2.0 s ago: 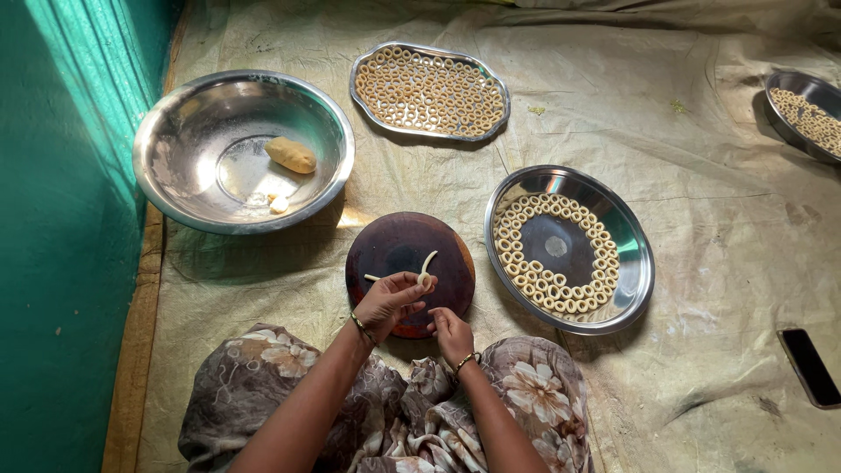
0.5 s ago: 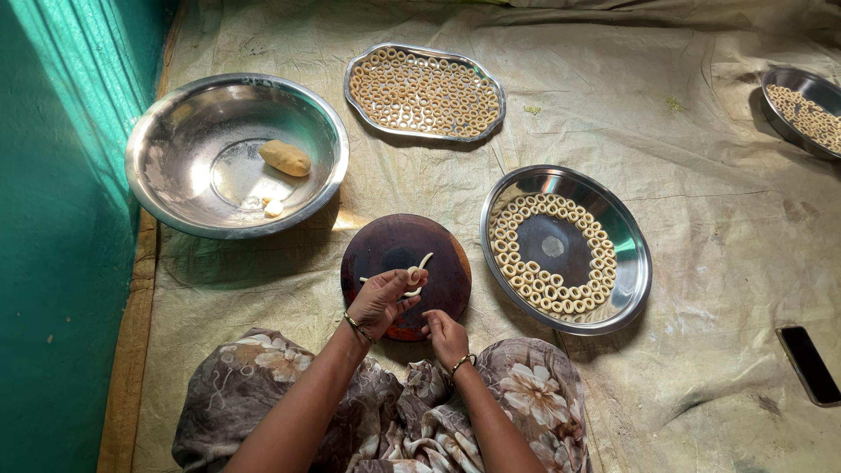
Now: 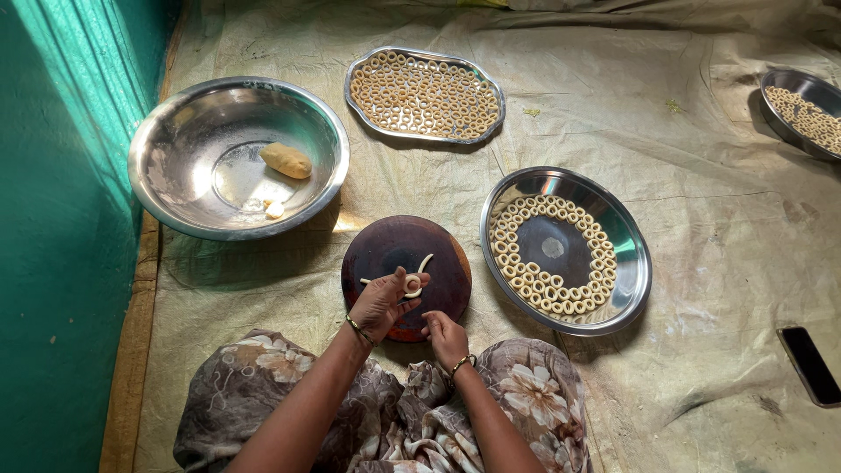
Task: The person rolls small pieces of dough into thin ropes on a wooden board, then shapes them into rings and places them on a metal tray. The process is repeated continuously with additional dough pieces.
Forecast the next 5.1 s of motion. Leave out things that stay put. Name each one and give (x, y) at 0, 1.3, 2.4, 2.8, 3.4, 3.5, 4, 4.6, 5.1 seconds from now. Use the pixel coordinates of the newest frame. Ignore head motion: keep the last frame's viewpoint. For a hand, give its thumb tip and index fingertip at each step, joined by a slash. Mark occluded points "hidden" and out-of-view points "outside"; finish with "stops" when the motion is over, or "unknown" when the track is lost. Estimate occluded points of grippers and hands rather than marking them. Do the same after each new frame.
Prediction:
small dough ring: (413, 282) (415, 277) (413, 280) (413, 284) (413, 285) (418, 291) (429, 305) stops
left hand: (401, 269)/(414, 282) (411, 279)/(418, 279) (408, 275)/(418, 282) (405, 275)/(417, 286) (398, 272)/(413, 289) (405, 279)/(420, 297) (434, 314)/(430, 307) (430, 312)/(431, 297) (431, 321)/(431, 307)
right hand: (429, 314)/(423, 318) (427, 313)/(421, 318) (425, 314)/(423, 313) (424, 314)/(422, 313) (427, 310)/(418, 312) (435, 304)/(428, 302) (436, 308)/(434, 303) (440, 309)/(439, 304) (444, 306)/(443, 304)

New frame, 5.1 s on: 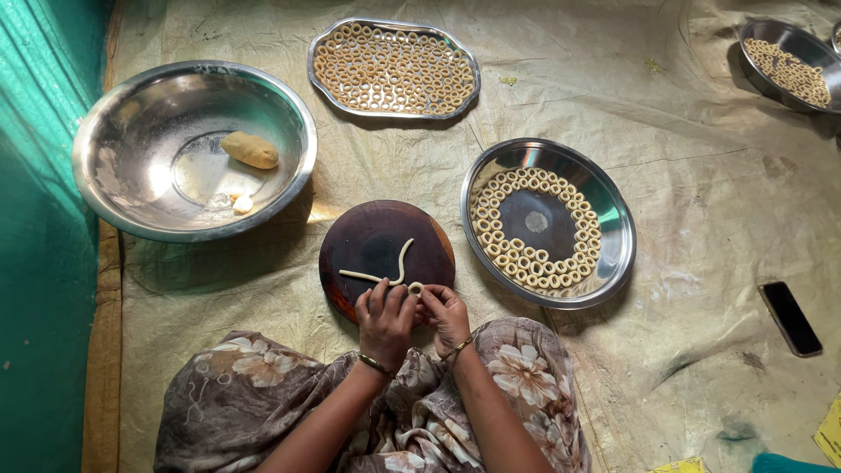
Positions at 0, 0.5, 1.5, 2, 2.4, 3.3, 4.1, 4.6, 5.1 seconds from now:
small dough ring: (415, 289) (527, 259) (564, 253) hidden hidden hidden hidden hidden hidden
thin dough rope: (399, 279) (399, 279) (399, 279) (399, 279) (399, 279) (395, 278) (390, 214) (388, 217) (369, 201)
left hand: (412, 308)/(411, 294) (361, 302)/(366, 284) (357, 299)/(362, 288) (355, 300)/(361, 291) (358, 301)/(362, 292) (403, 292)/(383, 263) (381, 228)/(386, 235) (379, 228)/(388, 238) (366, 216)/(373, 215)
right hand: (425, 292)/(425, 290) (527, 253)/(532, 252) (561, 252)/(564, 254) (572, 265)/(565, 258) (569, 271)/(569, 252) (413, 253)/(399, 243) (418, 219)/(413, 210) (415, 217)/(413, 210) (371, 226)/(380, 218)

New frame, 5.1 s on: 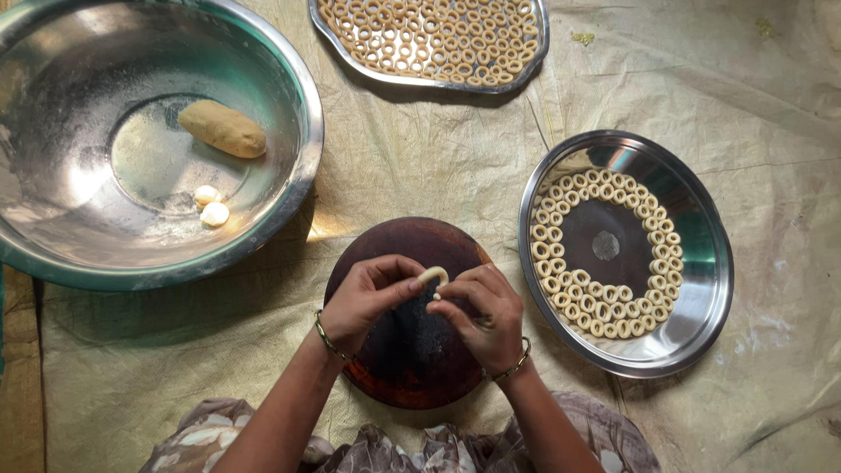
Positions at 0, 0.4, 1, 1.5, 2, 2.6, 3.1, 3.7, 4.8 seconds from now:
thin dough rope: (431, 273) (442, 288) (426, 297) (431, 298) (397, 309) (353, 273) stops
small dough ring: hidden hidden hidden hidden (449, 308) (434, 297) (426, 291) (430, 284) (425, 279)
left hand: (420, 286)/(427, 277) (430, 296)/(439, 292) (426, 288)/(434, 298) (431, 297)/(429, 310) (421, 317)/(418, 314) (431, 296)/(429, 280) (423, 290)/(420, 287) (419, 280)/(430, 284) (416, 277)/(425, 277)
right hand: (428, 305)/(442, 294) (427, 303)/(453, 301) (453, 282)/(440, 273) (434, 303)/(430, 293) (452, 305)/(443, 295) (442, 292)/(441, 267) (449, 281)/(445, 265) (445, 285)/(445, 263) (458, 272)/(454, 260)

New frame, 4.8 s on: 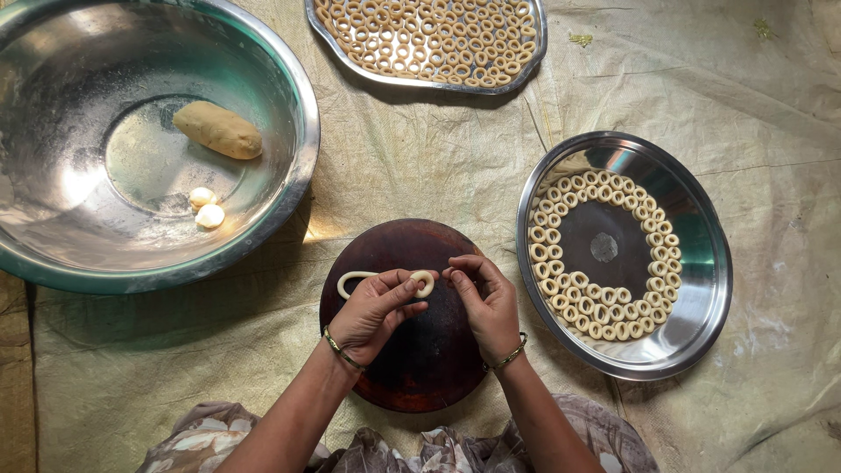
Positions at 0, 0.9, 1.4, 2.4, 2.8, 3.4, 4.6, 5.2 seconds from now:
small dough ring: (422, 282) (432, 273) (517, 257) (665, 302) hidden hidden hidden hidden
right hand: (454, 275)/(450, 264) (438, 280)/(438, 271) (529, 259)/(528, 255) (665, 304)/(664, 298) (667, 311)/(664, 300) (560, 344)/(581, 328) (592, 278)/(586, 264) (574, 289)/(584, 276)

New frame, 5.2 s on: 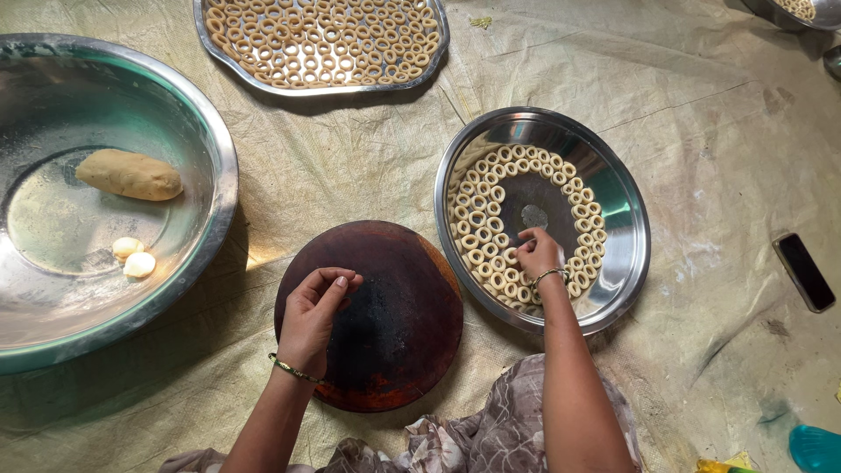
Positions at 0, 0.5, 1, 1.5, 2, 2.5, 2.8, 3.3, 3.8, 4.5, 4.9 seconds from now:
thin dough rope: (294, 290) (294, 290) (294, 290) (351, 282) (369, 290) (373, 274) (354, 266) (361, 278) (358, 288) (361, 293) (360, 301)
left hand: (346, 279)/(353, 277) (332, 275)/(340, 271) (261, 261)/(263, 256) (340, 299)/(336, 288) (359, 287)/(370, 299) (356, 283)/(367, 290) (342, 273)/(349, 274) (353, 275)/(363, 278) (354, 284)/(358, 289) (357, 289)/(359, 295) (359, 302)/(358, 307)
right hand: (515, 253)/(521, 238) (519, 247)/(523, 236) (357, 272)/(357, 256) (371, 281)/(372, 270) (403, 270)/(398, 260) (405, 262)/(399, 248) (380, 283)/(383, 275) (359, 290)/(369, 279) (374, 263)/(382, 272) (358, 303)/(353, 286) (362, 310)/(358, 298)

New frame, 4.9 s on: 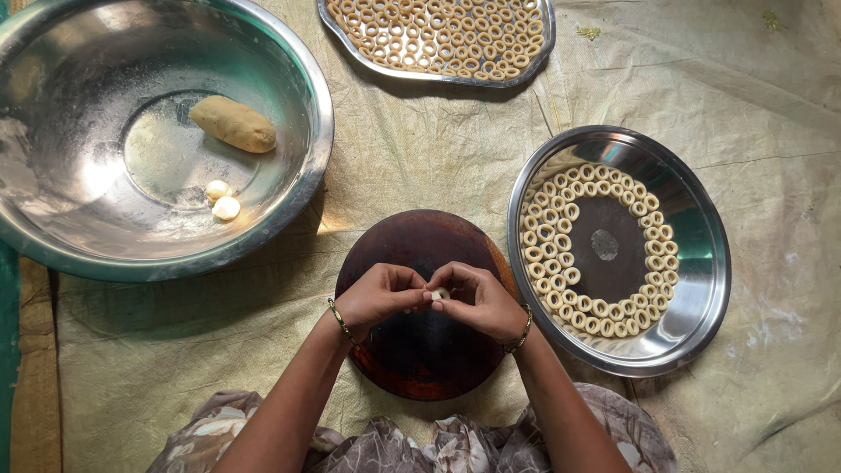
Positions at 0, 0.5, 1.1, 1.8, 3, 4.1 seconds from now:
small dough ring: hidden (440, 288) (432, 275) (437, 274) (440, 263) (427, 277)
left hand: (431, 296)/(427, 301) (415, 283)/(409, 286) (434, 276)/(431, 261) (429, 276)/(435, 276) (422, 267)/(441, 267) (427, 274)/(430, 279)
right hand: (433, 305)/(430, 293) (439, 286)/(435, 278) (439, 276)/(443, 249) (447, 274)/(448, 246) (441, 271)/(447, 258) (437, 277)/(437, 258)

